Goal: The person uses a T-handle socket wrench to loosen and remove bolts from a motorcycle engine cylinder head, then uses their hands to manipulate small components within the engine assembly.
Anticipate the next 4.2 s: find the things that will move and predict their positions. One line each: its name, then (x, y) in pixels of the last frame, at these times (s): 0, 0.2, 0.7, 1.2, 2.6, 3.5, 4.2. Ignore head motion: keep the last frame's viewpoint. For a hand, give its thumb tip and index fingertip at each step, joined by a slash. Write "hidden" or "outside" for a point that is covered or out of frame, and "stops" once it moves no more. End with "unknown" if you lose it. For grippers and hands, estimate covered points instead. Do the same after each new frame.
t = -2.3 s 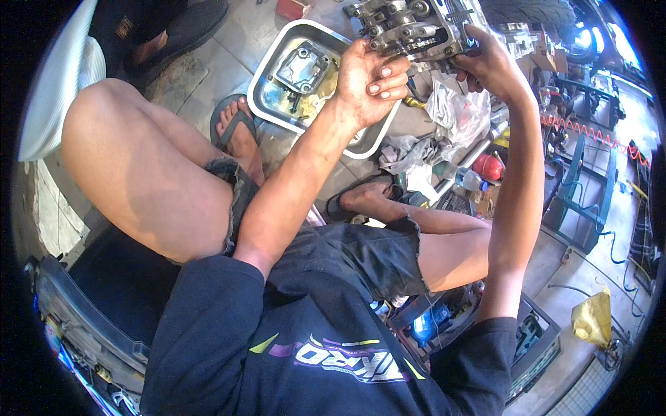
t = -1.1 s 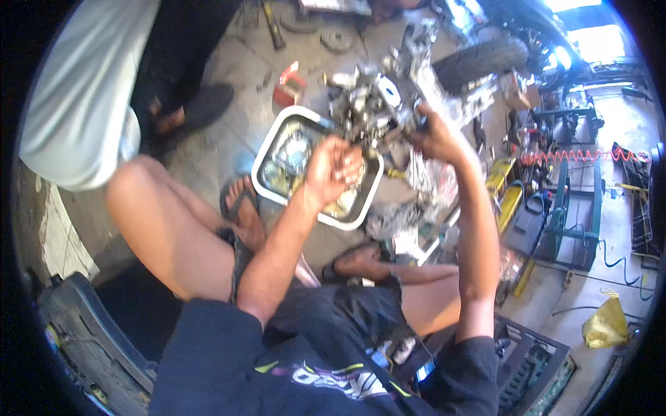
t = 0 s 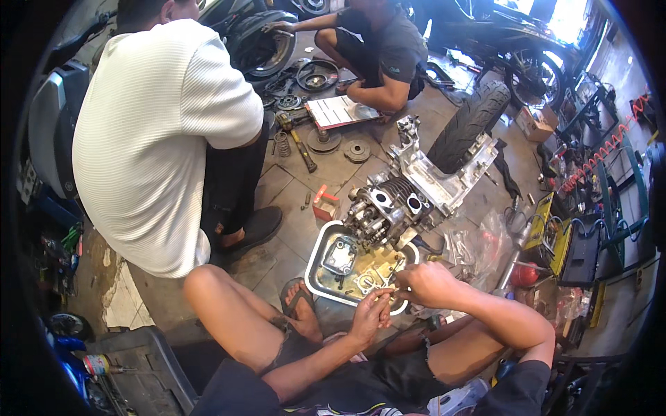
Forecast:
grey rag: (426, 299) (426, 299) (426, 299) (426, 299) (424, 300) (434, 293) (456, 283)
small dark metal engine part: (393, 292) (395, 295) (398, 296) (414, 268) hidden hidden hidden
left hand: (388, 296)/(394, 291) (390, 298)/(396, 293) (392, 300)/(397, 298) (397, 315)/(398, 314) (395, 316)/(396, 316) (424, 309)/(420, 307) (405, 365)/(402, 353)
right hand: (402, 295)/(407, 284) (403, 299)/(409, 289) (403, 302)/(413, 294) (417, 277)/(424, 268) (432, 303)/(431, 296) (451, 290)/(457, 285) (409, 299)/(410, 295)

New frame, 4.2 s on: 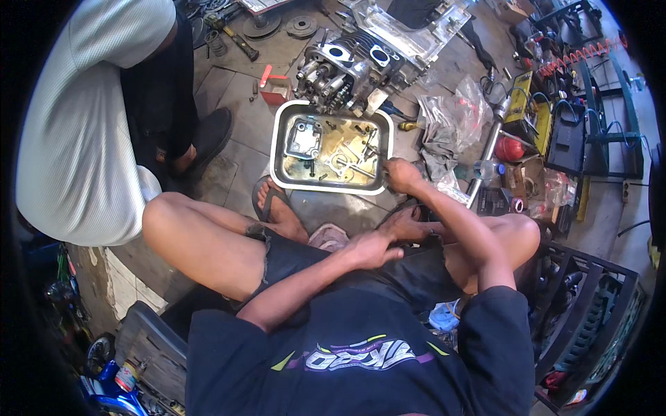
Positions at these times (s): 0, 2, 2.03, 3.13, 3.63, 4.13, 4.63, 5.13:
T-handle socket wrench: (358, 168) (356, 161) (358, 162) (302, 159) (293, 147) (288, 143) (289, 142) (281, 143)
left hand: (402, 254)/(394, 239) outside outside (306, 160)/(304, 160) (286, 167)/(280, 166) (277, 163)/(272, 165) (276, 129)/(267, 126) (274, 99)/(257, 111)
right hand: (388, 175)/(389, 170) (349, 162)/(362, 160) (348, 161)/(360, 159) (307, 173)/(300, 172) (281, 169)/(270, 159) (270, 168)/(263, 153) (266, 166)/(260, 171) (260, 169)/(258, 180)

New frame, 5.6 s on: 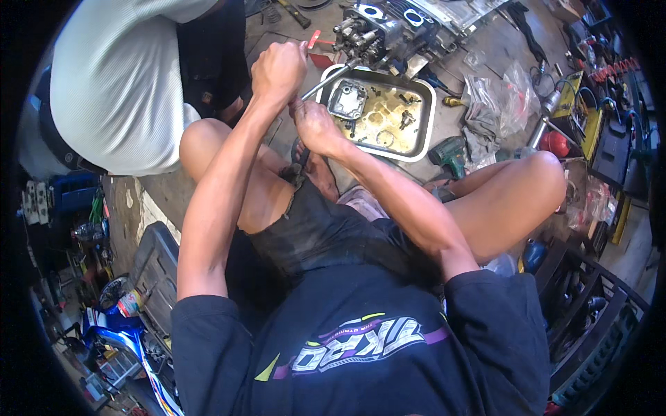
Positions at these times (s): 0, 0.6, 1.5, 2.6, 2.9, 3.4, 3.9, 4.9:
T-handle socket wrench: (313, 90) (313, 92) (330, 89) (325, 97) (326, 94) (348, 90) (357, 96) (365, 109)
motorcycle engine assembly: (398, 17) (398, 17) (398, 17) (398, 17) (398, 15) (403, 16) (416, 17) (416, 17)
left hand: (305, 46)/(293, 60) (307, 56)/(293, 66) (318, 70)/(308, 87) (313, 55)/(322, 69) (309, 53)/(326, 72) (333, 74)/(340, 102) (339, 86)/(345, 114) (341, 101)/(350, 112)
right hand: (295, 101)/(297, 118) (289, 99)/(299, 121) (285, 97)/(304, 127) (307, 101)/(293, 101) (327, 90)/(311, 94) (354, 89)/(340, 85) (353, 93)/(348, 103) (361, 101)/(351, 108)

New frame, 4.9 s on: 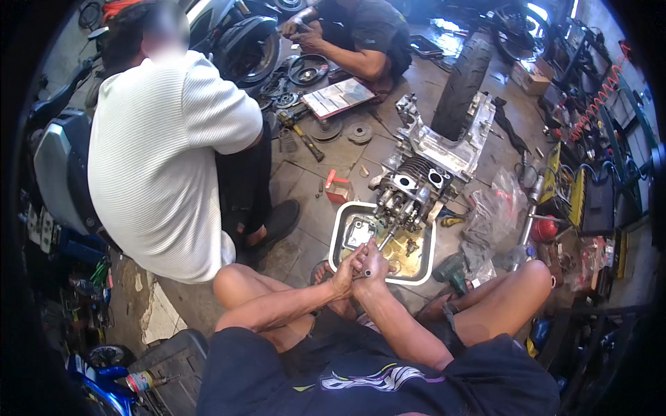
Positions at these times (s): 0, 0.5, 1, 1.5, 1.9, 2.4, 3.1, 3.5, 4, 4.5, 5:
T-handle socket wrench: (380, 248) (389, 239) (384, 244) (378, 246) (375, 254) (383, 255) (382, 256) (360, 253) (358, 241) (354, 238) (363, 228)
left hand: (360, 242)/(367, 251) (384, 276)/(386, 257) (380, 269)/(393, 261) (354, 252)/(363, 252) (348, 264)/(356, 260) (365, 299)/(359, 292) (359, 286)/(354, 280) (354, 279)/(347, 268) (342, 253)/(345, 250) (334, 227)/(325, 211) (371, 248)/(341, 242)
right hand: (375, 241)/(368, 248) (376, 247)/(366, 251) (362, 287)/(362, 268) (354, 275)/(359, 279) (366, 267)/(360, 271) (381, 255)/(373, 262) (382, 244)/(377, 258) (364, 234)/(357, 252) (362, 238)/(351, 245) (342, 254)/(340, 267) (346, 253)/(351, 269)

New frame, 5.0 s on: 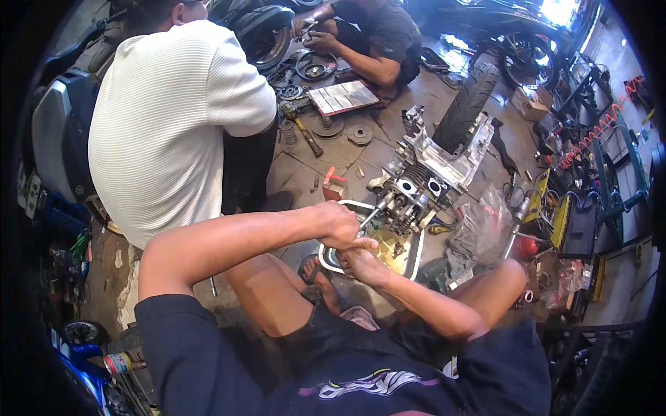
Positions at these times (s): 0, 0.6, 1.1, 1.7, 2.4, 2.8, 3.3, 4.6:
T-handle socket wrench: (364, 224) (366, 222) (370, 219) (374, 220) (372, 219) (379, 223) (382, 223) (377, 227)
left hand: (371, 243)/(341, 235) (366, 230)/(346, 232) (366, 228)/(346, 234) (367, 230)/(361, 238) (367, 236)/(374, 244) (370, 222)/(371, 249) (363, 218)/(369, 234) (366, 241)/(372, 244)
right hand: (344, 246)/(348, 262) (340, 245)/(343, 253) (354, 259)/(341, 241) (341, 242)/(358, 260) (354, 256)/(363, 260) (365, 261)/(374, 257) (373, 239)/(361, 247) (340, 230)/(341, 235)

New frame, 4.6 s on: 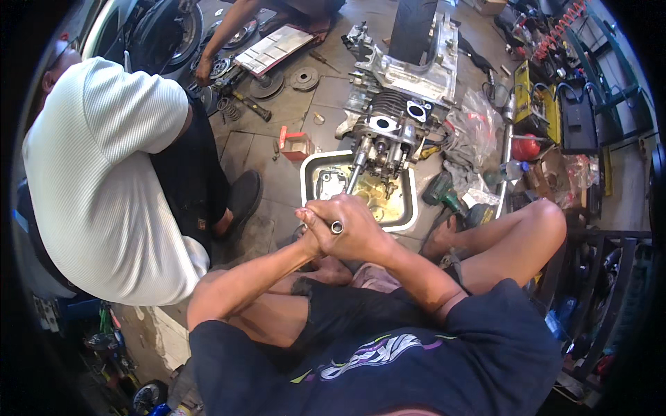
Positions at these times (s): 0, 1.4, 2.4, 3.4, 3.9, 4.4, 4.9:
T-handle socket wrench: (351, 187) (342, 207) (337, 204) (350, 219) (348, 214) (356, 190) (350, 196)
left hand: (344, 207)/(354, 206) (293, 193)/(301, 186) (322, 225)/(333, 217) (342, 237)/(343, 227) (346, 233)/(336, 217) (362, 213)/(356, 199) (343, 186)/(332, 195)
right hand: (305, 212)/(309, 216) (339, 241)/(350, 230) (349, 205)/(354, 204) (350, 205)/(342, 213) (350, 209)/(340, 212) (345, 246)/(334, 242) (337, 238)/(330, 238)

